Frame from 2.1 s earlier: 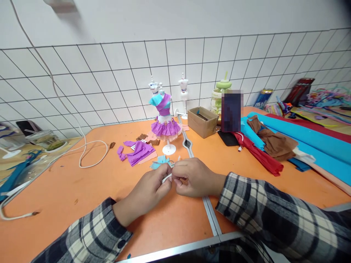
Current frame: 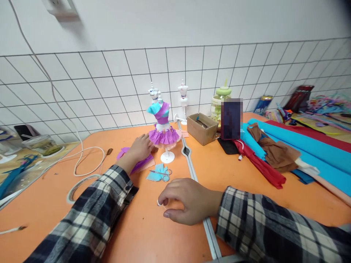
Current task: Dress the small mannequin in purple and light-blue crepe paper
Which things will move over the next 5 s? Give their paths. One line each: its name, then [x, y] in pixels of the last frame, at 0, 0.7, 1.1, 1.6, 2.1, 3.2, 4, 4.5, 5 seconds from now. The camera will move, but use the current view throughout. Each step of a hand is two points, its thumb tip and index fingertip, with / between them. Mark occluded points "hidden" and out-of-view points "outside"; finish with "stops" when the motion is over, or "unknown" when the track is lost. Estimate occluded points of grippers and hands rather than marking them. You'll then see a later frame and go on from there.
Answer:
short strip of white tape: [160, 203] [159, 204] [159, 201] [159, 200] [158, 202] [168, 167] [163, 170] [165, 165] [167, 169]
purple crepe paper scrap: [140, 162] [127, 158] [141, 160] [140, 160] [134, 158] [131, 159] stops
brown crepe paper scrap: [152, 151] [152, 151] [152, 151] [150, 148] [155, 159] [148, 159] stops
right hand: [165, 217]/[161, 207] [164, 216]/[160, 207] [166, 213]/[161, 204] [166, 212]/[160, 204] [165, 216]/[159, 205] [181, 173]/[168, 167] [178, 177]/[162, 170] [174, 176]/[167, 161] [181, 171]/[170, 159]

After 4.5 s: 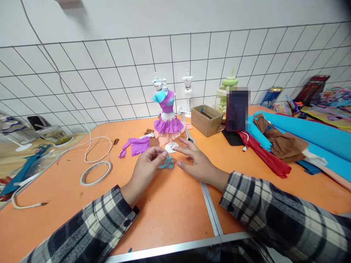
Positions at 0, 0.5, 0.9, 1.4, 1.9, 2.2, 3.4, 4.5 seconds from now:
short strip of white tape: [169, 153] [172, 156] [176, 159] [176, 160] [178, 160] [180, 152] [177, 164] [177, 163]
left hand: [170, 153]/[169, 153] [172, 159]/[172, 164] [175, 162]/[174, 168] [176, 163]/[173, 169] [177, 161]/[177, 163] [172, 158]/[172, 159] [177, 165]/[180, 172] [175, 165]/[178, 172]
right hand: [178, 163]/[172, 149] [184, 159]/[174, 147] [178, 158]/[177, 158] [179, 158]/[177, 159] [179, 158]/[178, 160] [181, 152]/[180, 154] [179, 161]/[176, 163] [179, 161]/[177, 163]

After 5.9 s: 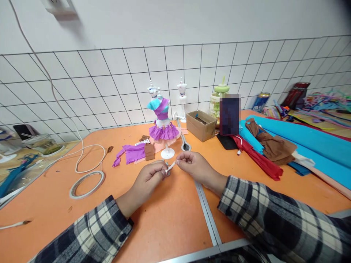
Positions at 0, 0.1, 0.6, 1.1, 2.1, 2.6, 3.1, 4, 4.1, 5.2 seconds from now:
short strip of white tape: [171, 167] [171, 167] [169, 172] [169, 176] [175, 183] [171, 180] [174, 181] [172, 171] stops
left hand: [165, 171]/[163, 181] [166, 170]/[163, 181] [153, 164]/[159, 149] [174, 172]/[172, 167] [170, 179]/[172, 182] [166, 173]/[168, 172] [168, 174]/[171, 174] [172, 168]/[171, 176] [170, 169]/[168, 179] [169, 169]/[168, 179]
right hand: [175, 163]/[176, 165] [175, 163]/[176, 164] [173, 167]/[175, 168] [173, 170]/[174, 170] [182, 153]/[181, 154] [173, 174]/[172, 172] [178, 177]/[177, 178] [176, 169]/[175, 170] [177, 170]/[177, 170] [173, 172]/[172, 172]

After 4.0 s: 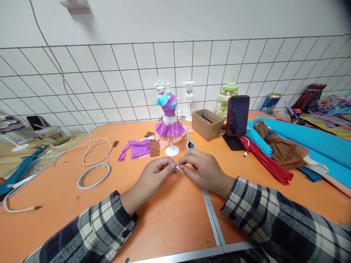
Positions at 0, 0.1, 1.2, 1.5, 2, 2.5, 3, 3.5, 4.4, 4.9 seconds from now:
short strip of white tape: [178, 168] [177, 168] [175, 168] [177, 170] [162, 156] [174, 163] [177, 166] [178, 166] [179, 168] [179, 164]
left hand: [177, 164]/[176, 173] [175, 166]/[172, 175] [175, 165]/[173, 176] [176, 168]/[175, 178] [160, 154]/[162, 162] [173, 161]/[172, 170] [177, 164]/[174, 170] [176, 168]/[180, 168] [178, 165]/[176, 169] [178, 164]/[177, 156]
right hand: [182, 166]/[180, 167] [183, 167]/[182, 167] [179, 169]/[177, 169] [182, 170]/[179, 171] [186, 158]/[184, 160] [182, 161]/[178, 155] [180, 167]/[177, 164] [178, 164]/[180, 166] [179, 165]/[176, 164] [181, 162]/[176, 161]

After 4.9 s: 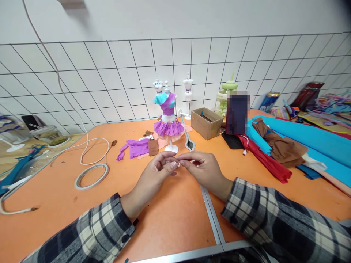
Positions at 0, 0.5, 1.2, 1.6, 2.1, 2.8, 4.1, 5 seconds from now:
short strip of white tape: [178, 164] [179, 179] [177, 178] [179, 165] [178, 164] [176, 168] [173, 165] [174, 167]
left hand: [177, 163]/[175, 155] [181, 176]/[177, 153] [179, 174]/[169, 147] [176, 165]/[172, 155] [177, 166]/[180, 167] [177, 170]/[177, 176] [177, 166]/[174, 171] [176, 167]/[177, 172]
right hand: [180, 162]/[175, 160] [178, 173]/[176, 176] [177, 172]/[174, 175] [184, 164]/[182, 164] [181, 162]/[179, 164] [178, 166]/[173, 162] [178, 166]/[173, 168] [179, 166]/[173, 168]

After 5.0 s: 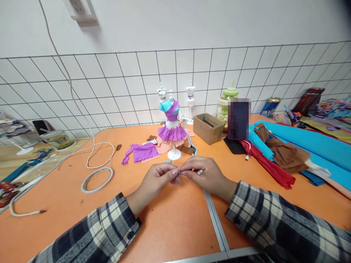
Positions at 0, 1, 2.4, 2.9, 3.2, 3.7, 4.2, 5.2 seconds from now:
white tape roll: [97, 180] [97, 180] [97, 180] [97, 180] [97, 180] [97, 180] [108, 178] [169, 191]
left hand: [180, 172]/[181, 176] [184, 176]/[179, 183] [186, 176]/[187, 180] [187, 178]/[188, 183] [187, 179]/[189, 183] [175, 172]/[185, 165] [108, 193]/[105, 190] [171, 193]/[168, 200]
right hand: [183, 171]/[178, 172] [178, 177]/[180, 176] [212, 121]/[213, 120] [211, 118]/[212, 115] [210, 119]/[209, 116] [212, 115]/[209, 109] [189, 164]/[180, 162] [173, 194]/[170, 191]

